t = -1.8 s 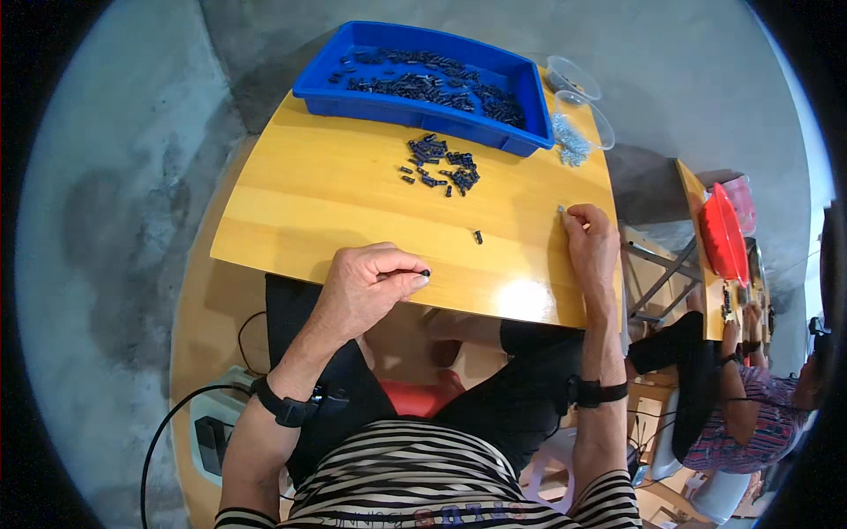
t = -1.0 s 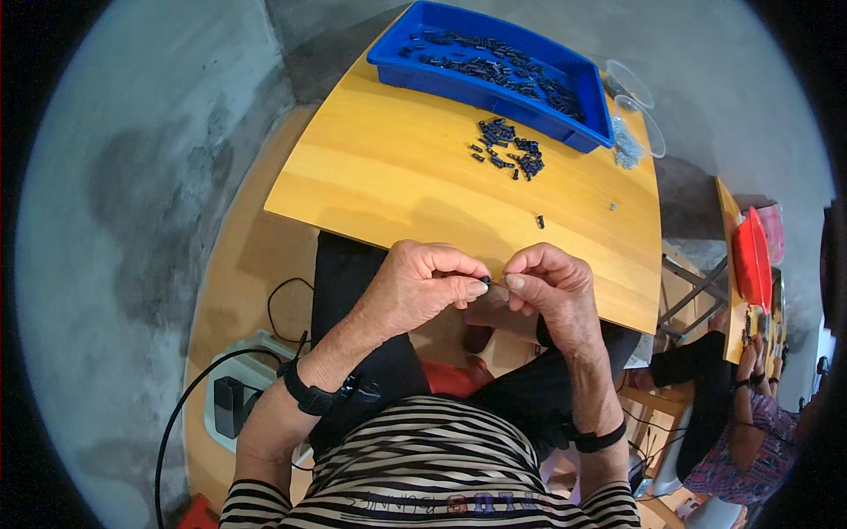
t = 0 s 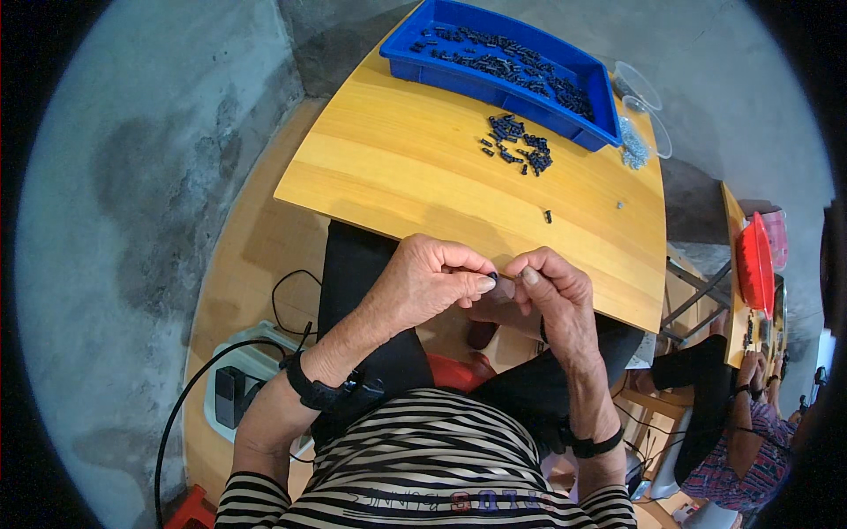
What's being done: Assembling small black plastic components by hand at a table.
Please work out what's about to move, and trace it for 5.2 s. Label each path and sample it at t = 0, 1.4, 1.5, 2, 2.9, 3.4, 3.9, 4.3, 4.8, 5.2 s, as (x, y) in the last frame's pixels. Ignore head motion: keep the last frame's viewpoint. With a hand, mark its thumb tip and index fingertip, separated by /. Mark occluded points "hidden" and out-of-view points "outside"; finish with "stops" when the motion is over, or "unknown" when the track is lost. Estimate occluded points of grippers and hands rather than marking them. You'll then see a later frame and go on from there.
small black plastic part: (494, 276) (497, 286) (498, 287) (505, 289) (493, 296) (485, 291) (487, 293) (490, 298) stops
small black plastic part: (548, 216) (548, 216) (548, 216) (548, 216) (548, 216) (546, 237) (543, 261) (505, 288) (496, 294) (500, 303)
tiny metal spring: (500, 276) hidden hidden (507, 289) hidden hidden (491, 291) hidden hidden hidden
left hand: (488, 281)/(490, 274) (493, 293)/(495, 287) (492, 291)/(495, 286) (497, 294)/(499, 287) (488, 299)/(492, 295) (479, 297)/(484, 292) (484, 299)/(487, 291) (484, 307)/(489, 295) (485, 306)/(489, 300) (487, 311)/(492, 303)
right hand: (521, 273)/(511, 272) (506, 292)/(504, 274) (501, 296)/(499, 275) (518, 283)/(505, 274) (513, 285)/(505, 272) (555, 214)/(559, 205) (550, 250)/(537, 247) (512, 283)/(501, 275) (504, 293)/(496, 282) (506, 295)/(499, 288)

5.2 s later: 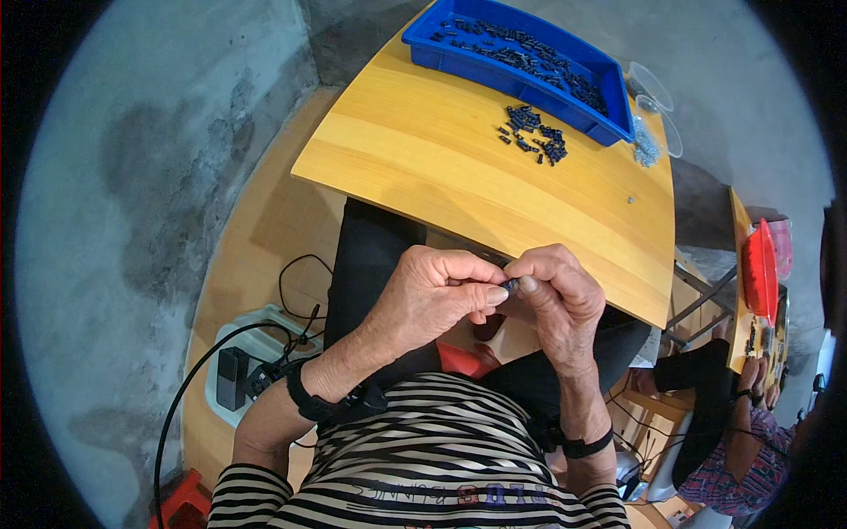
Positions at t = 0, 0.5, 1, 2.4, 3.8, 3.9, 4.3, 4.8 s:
small black plastic part: (506, 286) (508, 296) hidden (503, 299) (506, 299) (508, 298) (512, 273) (515, 246)
small black plastic part: (513, 284) (513, 296) hidden (509, 295) (510, 297) (512, 296) (516, 270) (520, 242)
left hand: (501, 292)/(505, 285) (503, 303)/(506, 298) (502, 310)/(507, 305) (492, 301)/(507, 294) (504, 307)/(505, 301) (507, 305)/(507, 295) (526, 245)/(526, 231) (520, 221)/(515, 212)
right hand: (519, 277)/(513, 270) (519, 296)/(516, 282) (516, 319)/(505, 299) (518, 275)/(497, 266) (509, 285)/(497, 268) (508, 284)/(498, 267) (534, 228)/(531, 217) (524, 209)/(522, 203)

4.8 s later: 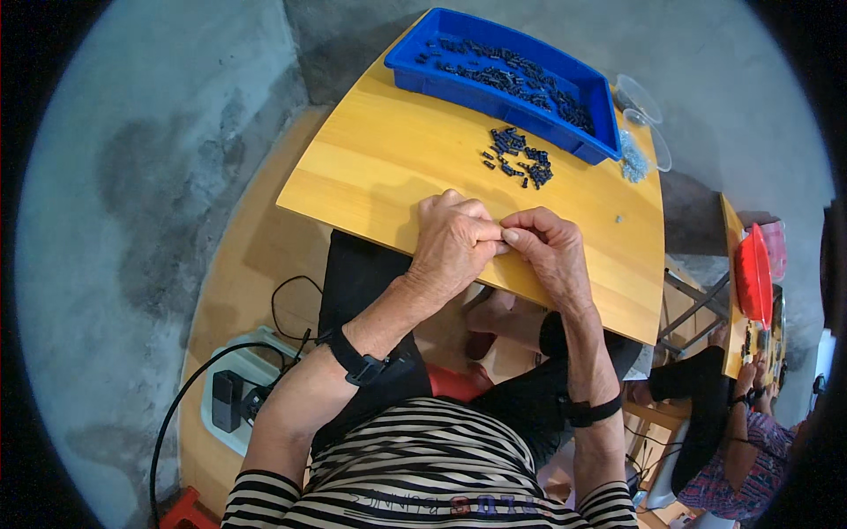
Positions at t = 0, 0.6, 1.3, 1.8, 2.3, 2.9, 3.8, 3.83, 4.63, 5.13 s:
small black plastic part: (499, 274) (502, 244) hidden hidden hidden hidden hidden hidden hidden (493, 256)
small black plastic part: (503, 271) (507, 241) (508, 249) hidden hidden hidden hidden hidden hidden (498, 253)
left hand: (504, 248)/(499, 238) (502, 250)/(494, 243) (498, 256)/(498, 249) (497, 249)/(497, 241) (495, 253)/(497, 249) (498, 255)/(497, 250) (492, 247)/(488, 232) (493, 244)/(488, 227) (488, 242)/(482, 212) (486, 264)/(484, 254)
right hand: (508, 235)/(506, 229) (524, 213)/(513, 217) (495, 156)/(472, 163) (474, 164)/(457, 175) (503, 165)/(460, 184) (508, 148)/(451, 179) (460, 162)/(434, 186) (457, 166)/(433, 188) (436, 182)/(419, 191) (560, 131)/(479, 146)

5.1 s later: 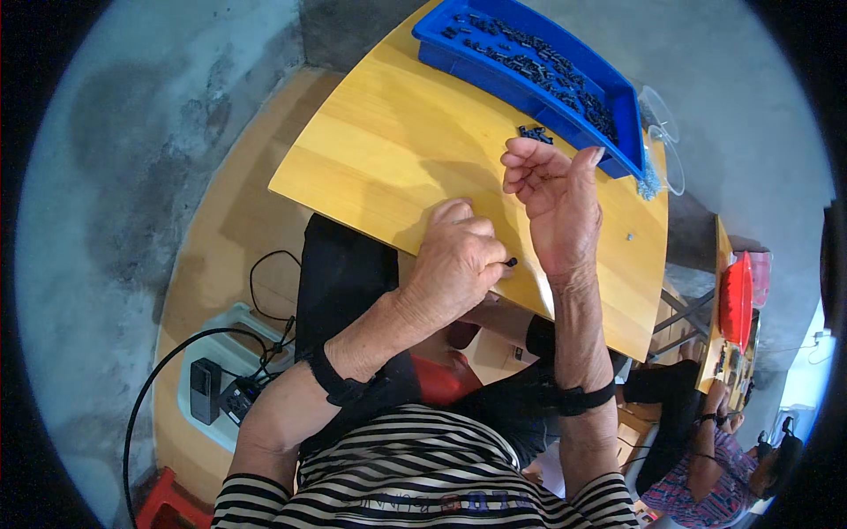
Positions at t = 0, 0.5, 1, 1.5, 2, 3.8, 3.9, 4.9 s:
small black plastic part: (507, 264) (512, 268) (517, 273) (524, 279) (504, 317) (515, 343) (514, 344) (604, 354)
small black plastic part: (512, 262) (517, 268) (523, 274) (529, 282) (507, 321) (517, 339) (517, 340) (605, 353)
left hand: (497, 271)/(498, 261) (500, 260)/(505, 246) (504, 257)/(504, 254) (513, 287)/(513, 287) (494, 314)/(497, 313) (507, 347)/(509, 342) (506, 346)/(509, 343) (524, 358)/(521, 360)
right hand: (604, 150)/(512, 147) (500, 169)/(455, 170) (503, 174)/(465, 169) (502, 295)/(520, 259) (467, 325)/(490, 278) (491, 360)/(510, 323) (490, 360)/(510, 324) (595, 359)/(614, 337)

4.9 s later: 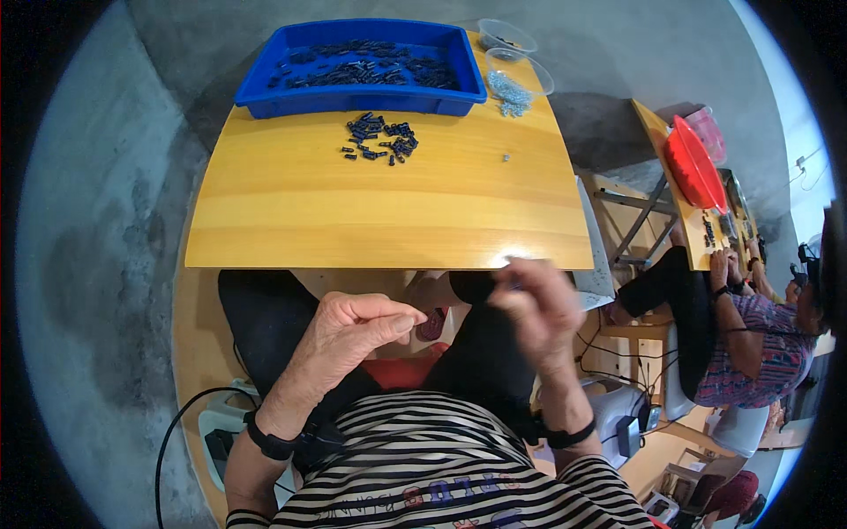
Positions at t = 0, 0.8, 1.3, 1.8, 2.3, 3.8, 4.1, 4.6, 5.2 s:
small black plastic part: hidden hidden hidden hidden hidden (402, 163) (404, 171) (408, 186) (402, 183)
left hand: (409, 319)/(418, 323) (338, 229)/(344, 223) (314, 196)/(316, 190) (317, 193)/(317, 188) (320, 193)/(319, 189) (360, 199)/(365, 194) (359, 201)/(365, 194) (362, 207)/(368, 199) (356, 220)/(366, 209)
right hand: (505, 292)/(515, 261) (556, 206)/(549, 186) (424, 144)/(415, 130) (372, 134)/(373, 134) (373, 133)/(372, 128) (411, 172)/(408, 157) (408, 177)/(405, 171) (417, 194)/(412, 177) (365, 228)/(376, 209)

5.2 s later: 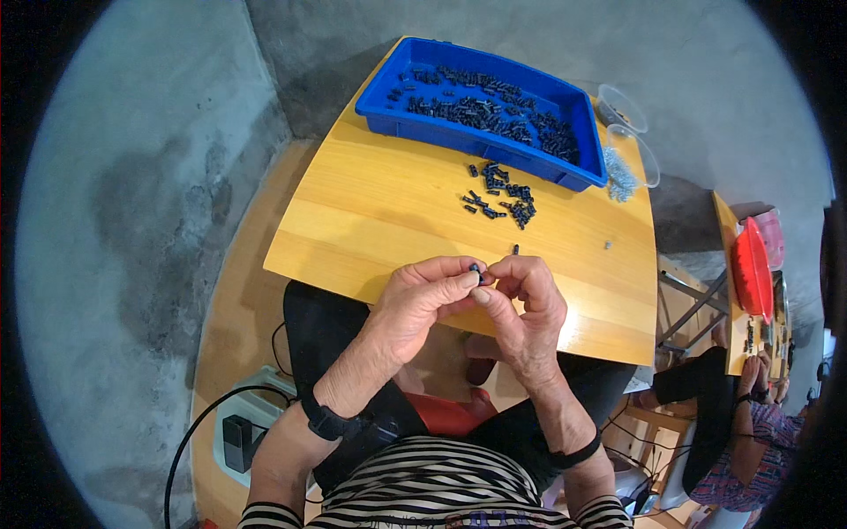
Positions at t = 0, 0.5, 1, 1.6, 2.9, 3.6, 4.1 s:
small black plastic part: (475, 270) (484, 302) (486, 310) (471, 247) (471, 257) (485, 293) (508, 340)
tiny metal spring: hidden hidden hidden hidden (607, 248) (586, 293) (532, 334)
left hand: (468, 278)/(476, 267) (465, 298)/(479, 289) (479, 317)/(485, 305) (471, 260)/(474, 254) (469, 264)/(469, 260) (481, 302)/(487, 293) (502, 348)/(508, 338)
right hand: (476, 290)/(493, 276) (490, 309)/(494, 303) (502, 319)/(501, 306) (619, 258)/(621, 248) (615, 254)/(618, 249) (594, 293)/(592, 288) (541, 338)/(531, 321)

